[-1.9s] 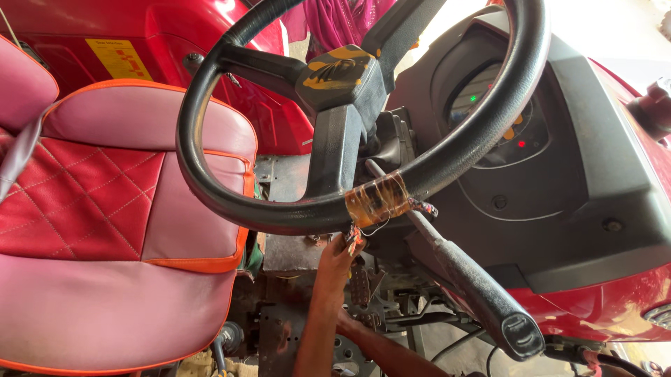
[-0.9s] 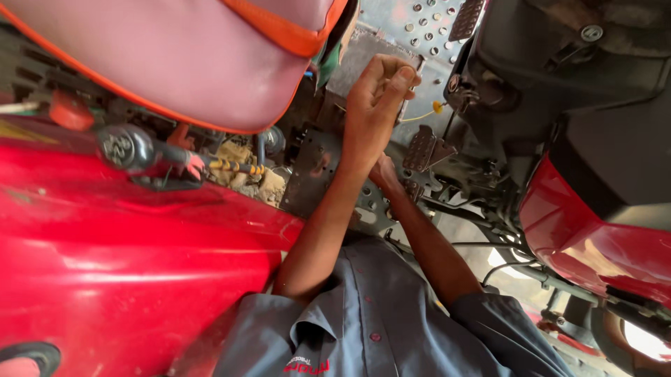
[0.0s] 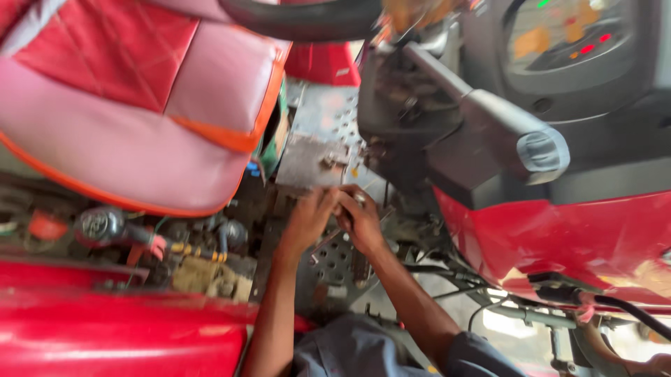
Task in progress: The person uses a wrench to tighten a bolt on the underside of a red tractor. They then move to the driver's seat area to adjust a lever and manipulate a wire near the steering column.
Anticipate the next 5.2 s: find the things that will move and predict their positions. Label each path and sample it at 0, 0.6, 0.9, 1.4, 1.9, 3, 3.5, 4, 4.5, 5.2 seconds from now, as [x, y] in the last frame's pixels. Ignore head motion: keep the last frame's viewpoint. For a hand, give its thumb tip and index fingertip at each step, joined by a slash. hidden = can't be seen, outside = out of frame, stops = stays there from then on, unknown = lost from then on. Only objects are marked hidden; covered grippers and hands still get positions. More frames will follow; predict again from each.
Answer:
metal ring wrench with yellow band: [327, 243] [367, 116] [377, 110] [373, 123] hidden [311, 151] [313, 209] [273, 238] [282, 244] [260, 268]
ignition key with key ring: [373, 157] [391, 115] [404, 113] hidden hidden [367, 152] [368, 147] [360, 160] stops
left hand: [332, 197]/[334, 196] [381, 119]/[395, 113] [388, 115]/[401, 109] [388, 122]/[397, 129] [383, 148]/[393, 154] [322, 154]/[335, 147] [318, 217]/[325, 208] [280, 239]/[295, 222] [257, 243]/[230, 227] [151, 280]/[115, 253]
right hand: [342, 195]/[336, 193] [498, 190]/[479, 168] [488, 161]/[487, 149] [507, 150]/[495, 143] [484, 162]/[483, 152] [369, 158]/[370, 160] [364, 151]/[378, 149] [296, 263]/[286, 257] [289, 248]/[284, 259] [236, 269]/[236, 280]

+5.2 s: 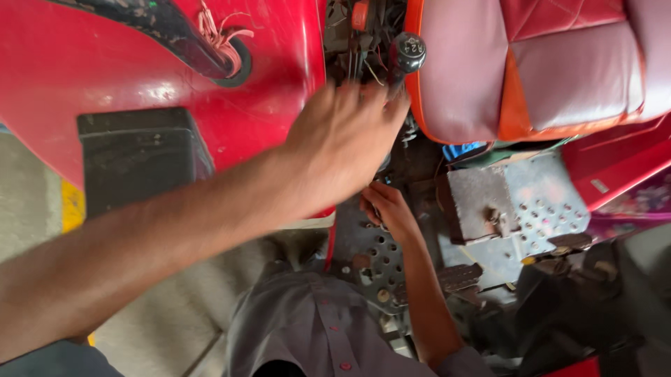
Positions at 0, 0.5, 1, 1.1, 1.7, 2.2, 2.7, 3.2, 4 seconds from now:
metal ring wrench with yellow band: [374, 207] [357, 198] [359, 192] [355, 187] [349, 127] [354, 145] [355, 151] [343, 129] [337, 112]
gear lever with black knob: [397, 80] [401, 83] [392, 97] [392, 68] [391, 34] stops
left hand: [371, 131]/[386, 92] [427, 51]/[438, 0] [417, 58]/[417, 23] [417, 33]/outside [382, 53]/[341, 55] [378, 65]/[350, 58] [363, 71]/[348, 67] [364, 73]/[348, 65] [338, 40]/[343, 18]
right hand: [368, 188]/[357, 192] [359, 204]/[351, 211] [359, 197]/[348, 193] [357, 193]/[347, 188] [347, 134]/[348, 130] [347, 122]/[345, 128] [342, 119]/[342, 124] [342, 147]/[347, 124] [334, 118]/[339, 103]

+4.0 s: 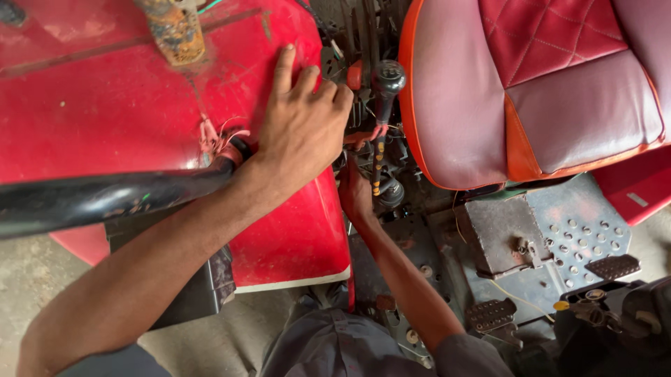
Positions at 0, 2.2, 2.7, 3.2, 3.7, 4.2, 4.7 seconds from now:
metal ring wrench with yellow band: [345, 159] hidden [360, 221] [371, 205] [371, 208] [370, 210] [369, 213]
right hand: [343, 166]/[346, 150] [329, 154]/[332, 147] [333, 168]/[334, 161] [331, 160]/[334, 137] [330, 162]/[339, 143] [338, 150]/[345, 131] [333, 155]/[340, 136]

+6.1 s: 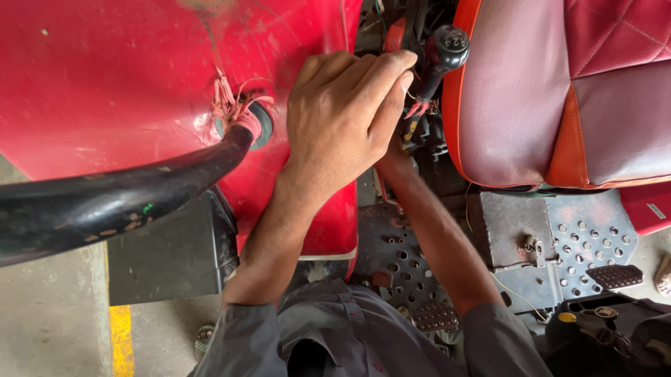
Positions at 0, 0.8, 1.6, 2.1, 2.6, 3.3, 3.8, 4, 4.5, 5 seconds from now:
metal ring wrench with yellow band: [383, 188] [376, 179] [368, 176] [367, 177] hidden hidden hidden hidden hidden hidden
left hand: [407, 75]/[410, 55] [402, 72]/[407, 56] [402, 75]/[408, 62] [401, 80]/[405, 68] [405, 81]/[407, 65] [403, 79]/[405, 61] [403, 75]/[404, 58] [403, 76]/[405, 58] [402, 79]/[409, 65] [402, 81]/[409, 66]
right hand: [364, 109]/[355, 89] [358, 113]/[364, 91] [360, 119]/[372, 98] [357, 102]/[361, 79] [375, 100]/[396, 83] [371, 108]/[393, 95] [375, 101]/[392, 78] [373, 108]/[392, 94] [356, 131]/[359, 115] [355, 135]/[359, 123]

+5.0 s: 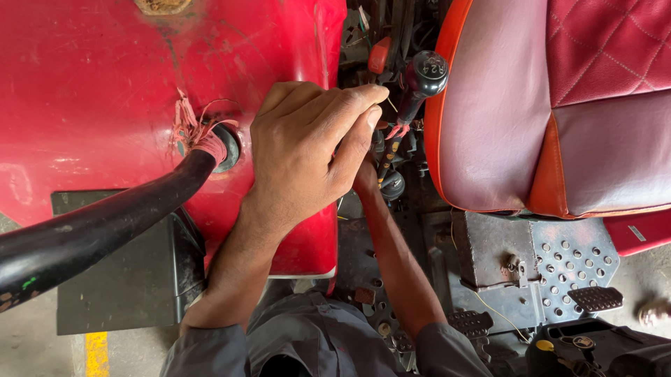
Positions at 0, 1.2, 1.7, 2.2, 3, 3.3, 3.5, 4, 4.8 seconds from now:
right hand: [340, 148]/[344, 137] [348, 172]/[353, 165] [349, 171]/[351, 161] [346, 163]/[354, 157] [349, 141]/[360, 127] [342, 124]/[373, 112] [346, 131]/[371, 121] [340, 139]/[344, 127] [353, 186]/[352, 180]

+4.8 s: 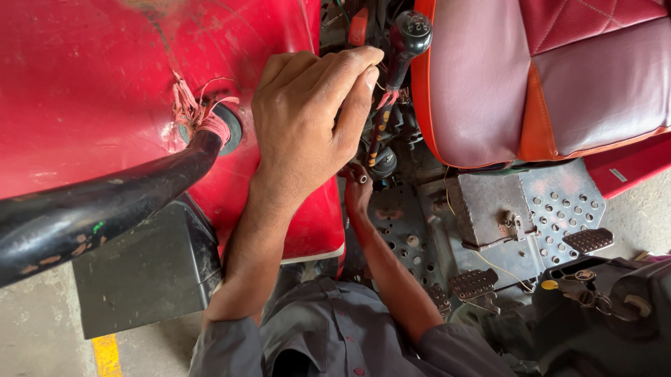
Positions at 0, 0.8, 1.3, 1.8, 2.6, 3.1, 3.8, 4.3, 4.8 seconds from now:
metal ring wrench with yellow band: [359, 174] [403, 195] [403, 229] [409, 189] [407, 187] [360, 183] [345, 169] [348, 151] [345, 142]
left hand: [373, 68]/[379, 51] [363, 79]/[371, 70] [354, 85]/[371, 67] [348, 93]/[367, 76] [354, 86]/[371, 71] [365, 72]/[376, 58] [377, 63]/[375, 49] unknown
right hand: [347, 165]/[345, 160] [389, 189]/[386, 188] [388, 182]/[385, 182] [395, 185]/[395, 189] [392, 183]/[391, 188] [346, 193]/[347, 186] [348, 177]/[340, 166] [352, 168]/[349, 143] [350, 166]/[346, 134]

